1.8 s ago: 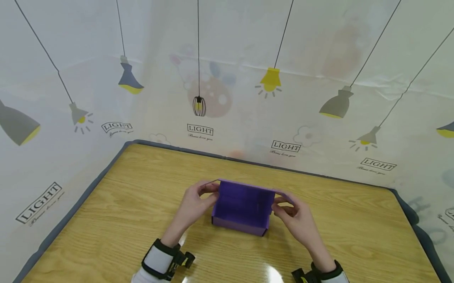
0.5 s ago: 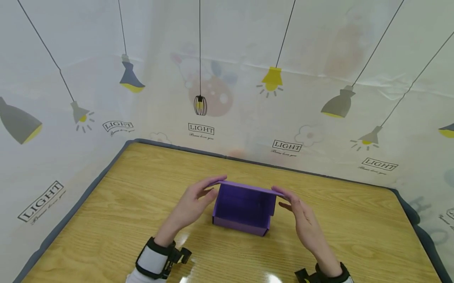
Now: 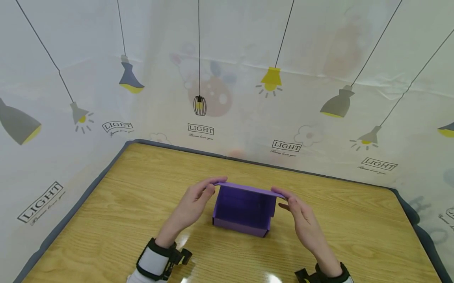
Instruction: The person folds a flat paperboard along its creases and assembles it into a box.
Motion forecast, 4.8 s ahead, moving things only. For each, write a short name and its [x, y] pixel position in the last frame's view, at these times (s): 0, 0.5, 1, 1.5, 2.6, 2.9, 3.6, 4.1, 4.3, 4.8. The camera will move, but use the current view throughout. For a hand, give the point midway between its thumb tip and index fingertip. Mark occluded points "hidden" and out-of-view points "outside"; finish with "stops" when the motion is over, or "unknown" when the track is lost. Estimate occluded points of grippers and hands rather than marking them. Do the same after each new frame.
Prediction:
purple cardboard box: [243, 209] [244, 210] [244, 211] [245, 211] [247, 216] [247, 219] stops
left hand: [223, 179] [224, 181] [224, 183] [225, 190] [227, 211] [230, 215] [230, 222] stops
right hand: [279, 190] [278, 191] [278, 194] [277, 199] [268, 216] [265, 219] [261, 227] [260, 229] [261, 225] [261, 217]

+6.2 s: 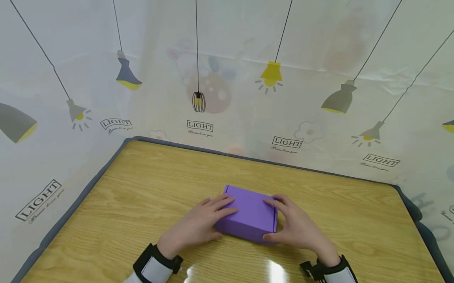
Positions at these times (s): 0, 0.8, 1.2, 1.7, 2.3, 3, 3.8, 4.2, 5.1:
purple cardboard box: [248, 215] [252, 224] [253, 223] [249, 219] [245, 217] [246, 220] [247, 215] stops
left hand: [231, 219] [235, 219] [234, 218] [230, 213] [226, 208] [227, 205] [216, 194] stops
right hand: [262, 214] [268, 217] [267, 214] [263, 218] [263, 217] [265, 215] [282, 207] stops

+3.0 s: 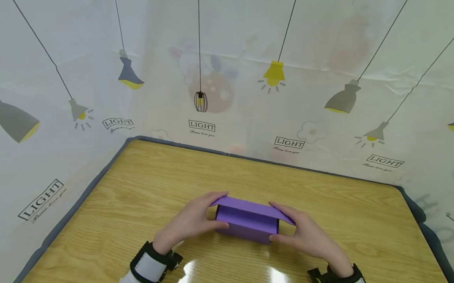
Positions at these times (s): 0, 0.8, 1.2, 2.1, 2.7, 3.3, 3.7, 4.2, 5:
left hand: [229, 205] [218, 195] [217, 193] [218, 193] [220, 194] stops
right hand: [267, 215] [284, 208] [288, 209] [285, 207] [277, 211] [274, 211] stops

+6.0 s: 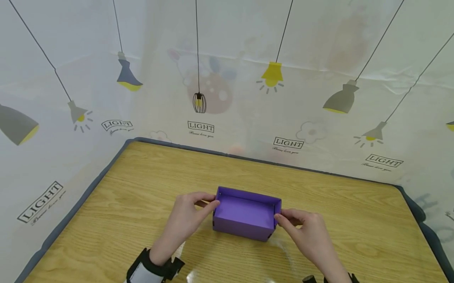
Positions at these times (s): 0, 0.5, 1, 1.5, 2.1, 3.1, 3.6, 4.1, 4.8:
left hand: [220, 198] [222, 192] [228, 201] [228, 203] [228, 204] [228, 206] [228, 208] [228, 209] [228, 213]
right hand: [273, 211] [274, 205] [268, 207] [267, 210] [267, 213] [267, 217] [266, 219] stops

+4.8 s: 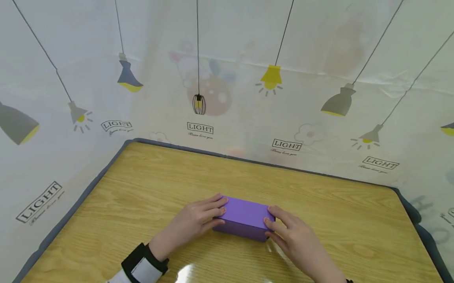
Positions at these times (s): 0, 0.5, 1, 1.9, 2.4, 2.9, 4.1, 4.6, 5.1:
purple cardboard box: [244, 218] [244, 218] [244, 217] [246, 213] [246, 214] [247, 215] [247, 213] [248, 203] [248, 202]
left hand: [227, 213] [226, 215] [222, 204] [225, 204] [227, 201] [228, 202] [235, 213] [236, 207] [237, 205]
right hand: [264, 222] [264, 223] [270, 216] [270, 212] [268, 212] [266, 208] [262, 215] [263, 207] [264, 206]

